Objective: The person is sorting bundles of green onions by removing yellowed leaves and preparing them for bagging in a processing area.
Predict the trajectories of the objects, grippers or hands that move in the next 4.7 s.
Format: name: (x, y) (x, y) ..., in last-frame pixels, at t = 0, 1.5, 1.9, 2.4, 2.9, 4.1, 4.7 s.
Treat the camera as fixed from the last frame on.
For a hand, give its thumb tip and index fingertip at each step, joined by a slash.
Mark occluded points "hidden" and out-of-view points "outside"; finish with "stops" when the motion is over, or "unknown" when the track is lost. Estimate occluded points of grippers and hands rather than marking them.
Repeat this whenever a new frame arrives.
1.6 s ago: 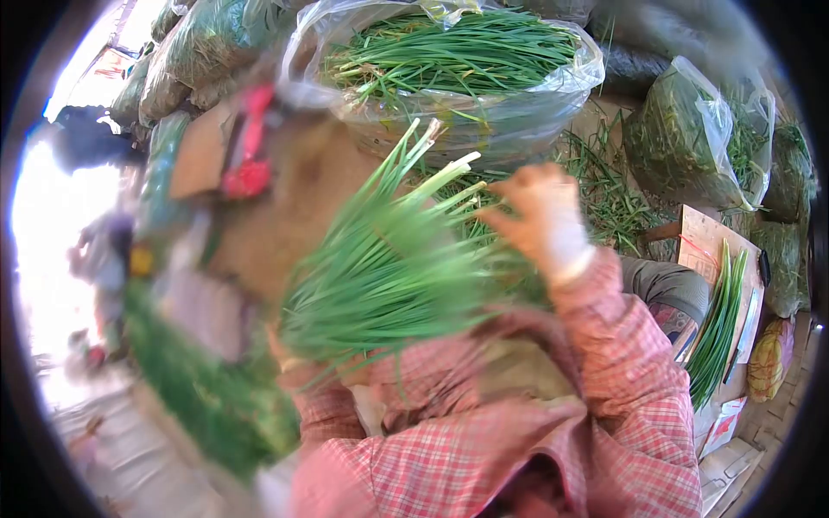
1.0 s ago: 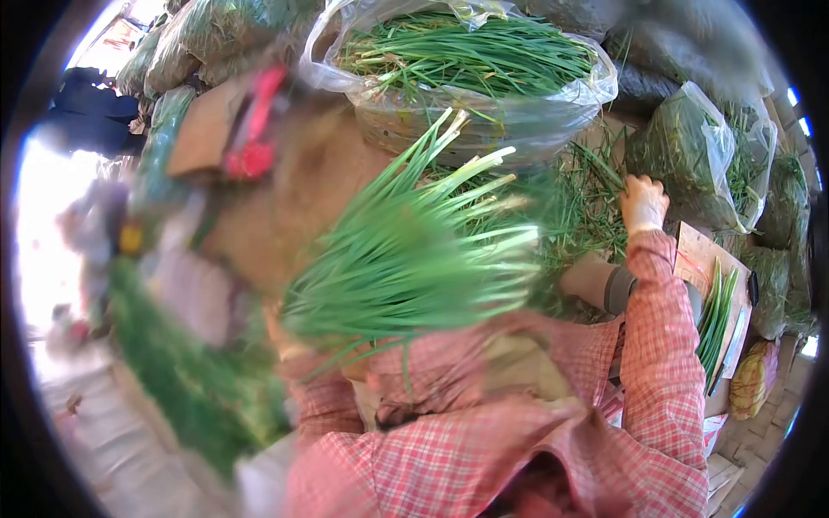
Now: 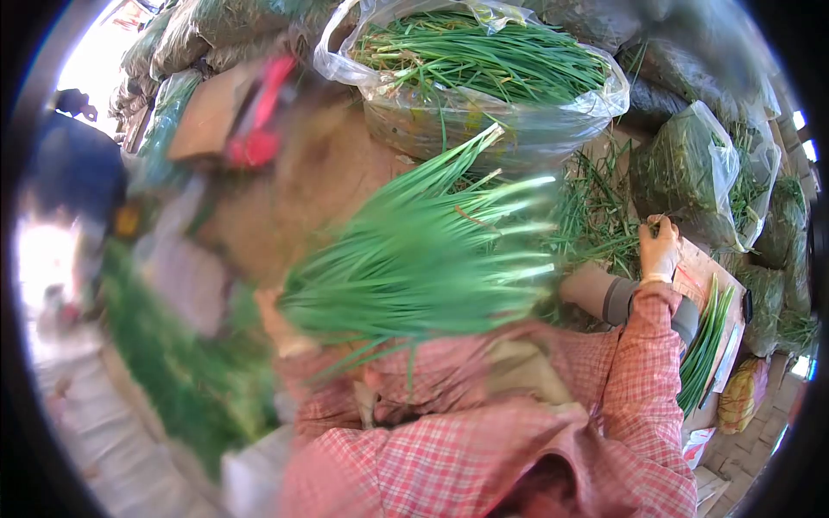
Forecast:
bunch of green onions: (412, 262) (416, 249) (415, 252) (420, 263) (427, 268) (429, 261) hidden
left hand: (262, 291)/(283, 284) (286, 283)/(312, 263) (278, 282)/(299, 260) (282, 286)/(304, 268) (292, 274)/(317, 258) (294, 279)/(319, 262) unknown
right hand: (641, 220)/(648, 211) (501, 135)/(512, 133) (456, 141)/(458, 151) (615, 142)/(620, 142) (506, 134)/(495, 131) (566, 232)/(563, 236) (624, 201)/(612, 200)

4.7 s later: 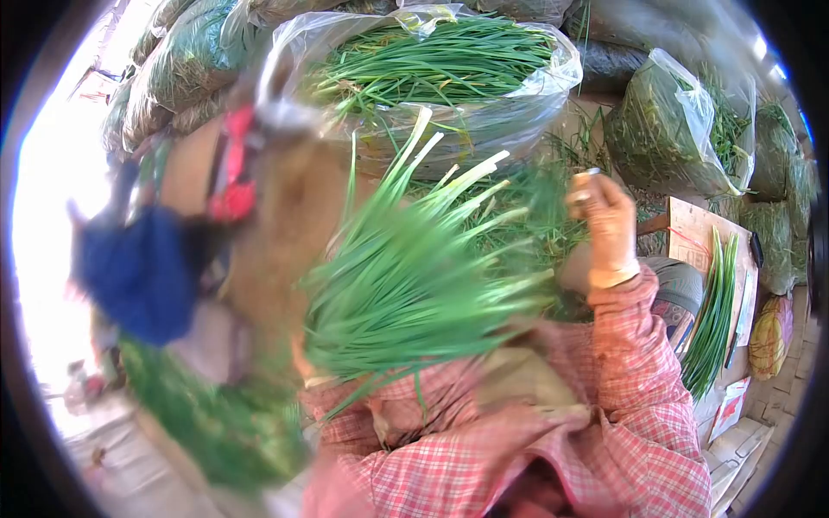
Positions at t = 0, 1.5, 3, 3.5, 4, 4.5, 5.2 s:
right hand: (579, 183)/(568, 185) (651, 184)/(657, 201) (462, 255)/(462, 244) (511, 210)/(517, 214) (545, 268)/(544, 254) (461, 375)/(439, 366) (420, 388)/(413, 381)

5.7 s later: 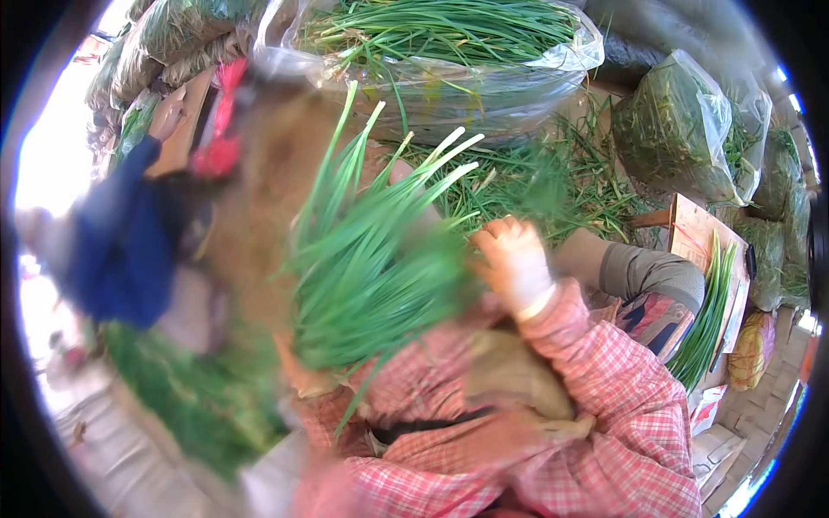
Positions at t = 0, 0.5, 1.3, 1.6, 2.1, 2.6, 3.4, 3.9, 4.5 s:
bunch of green onions: (378, 262) (382, 267) (381, 263) (382, 265) (381, 267) (381, 268) (380, 286) (381, 291) (382, 279)
left hand: (276, 334)/(297, 316) (274, 334)/(295, 315) (277, 339)/(297, 323) (278, 335)/(298, 316) (279, 335)/(299, 316) (282, 342)/(298, 324) (232, 328)/(248, 310) (228, 313)/(248, 296) (245, 318)/(258, 297)
right hand: (477, 256)/(484, 247) (477, 370)/(466, 363) (461, 289)/(460, 285) (503, 309)/(501, 307) (463, 299)/(454, 300) (545, 285)/(541, 284) (456, 266)/(434, 237) (457, 276)/(447, 275) (563, 228)/(563, 210)

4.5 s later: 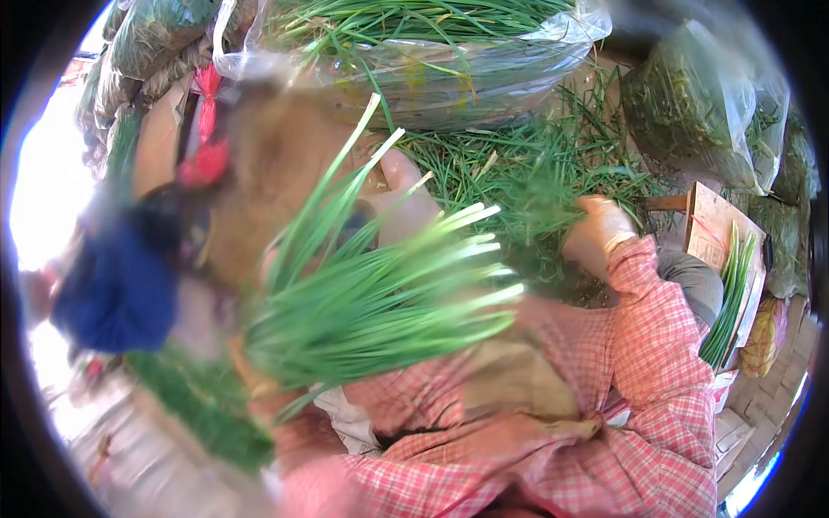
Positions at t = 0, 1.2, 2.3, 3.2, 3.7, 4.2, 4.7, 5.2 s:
left hand: (241, 341)/(251, 317) (248, 344)/(252, 322) (235, 344)/(251, 317) (237, 332)/(254, 307) (226, 323)/(240, 327) (234, 318)/(246, 309) (239, 326)/(257, 309) (244, 329)/(262, 304)
right hand: (570, 224)/(571, 202) (520, 282)/(518, 271) (596, 198)/(601, 183) (522, 219)/(510, 196) (463, 209)/(460, 206) (352, 204)/(366, 218) (475, 244)/(489, 210) (426, 273)/(430, 267)

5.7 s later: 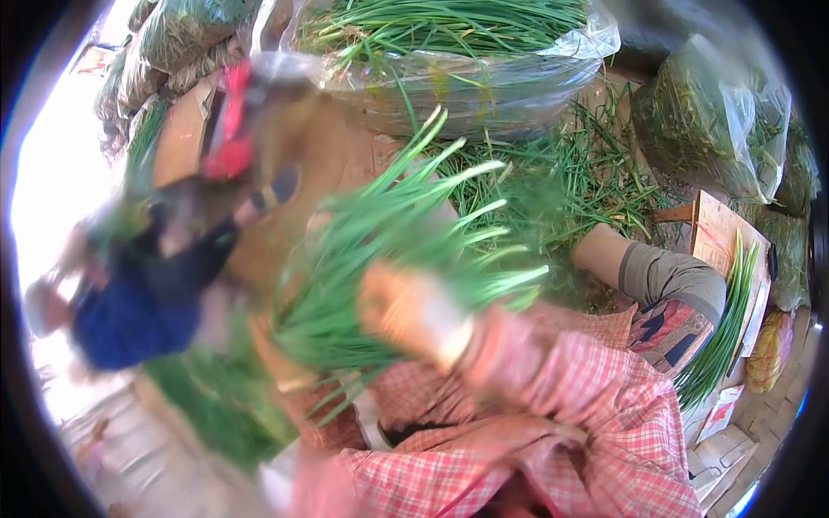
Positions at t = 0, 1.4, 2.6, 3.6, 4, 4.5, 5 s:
bunch of green onions: (395, 259) (799, 176) (373, 311) (398, 318) (408, 329) (411, 328) (411, 335)
left hand: (255, 317)/(273, 314) (656, 351)/(686, 275) (377, 441)/(391, 417) (376, 433)/(399, 417) (371, 433)/(388, 412) (376, 432)/(395, 408) (378, 432)/(401, 403)

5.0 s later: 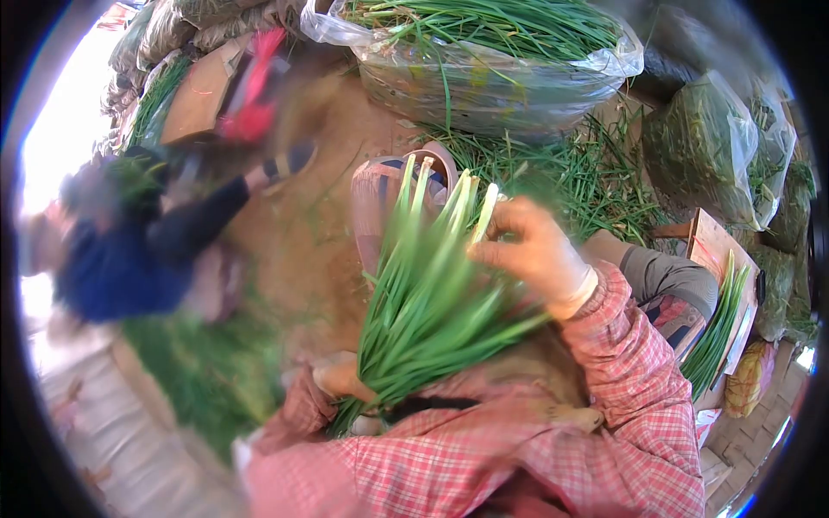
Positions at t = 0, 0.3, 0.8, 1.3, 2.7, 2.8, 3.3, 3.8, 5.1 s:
bunch of green onions: (430, 304) (432, 303) (439, 301) (419, 314) (434, 291) (428, 280) (482, 232) (683, 205) (727, 267)
left hand: (386, 402)/(412, 374) (386, 402)/(413, 375) (384, 407)/(407, 387) (386, 399)/(409, 382) (394, 405)/(412, 381) (396, 398)/(412, 380) (468, 338)/(459, 290) (600, 282)/(628, 220) (681, 377)/(682, 360)
right hand: (471, 258)/(481, 244) (472, 279)/(481, 268) (649, 150)/(651, 140) (461, 261)/(463, 248) (674, 192)/(670, 189) (627, 252)/(624, 249) (514, 263)/(481, 238) (662, 232)/(652, 202) (711, 328)/(691, 275)

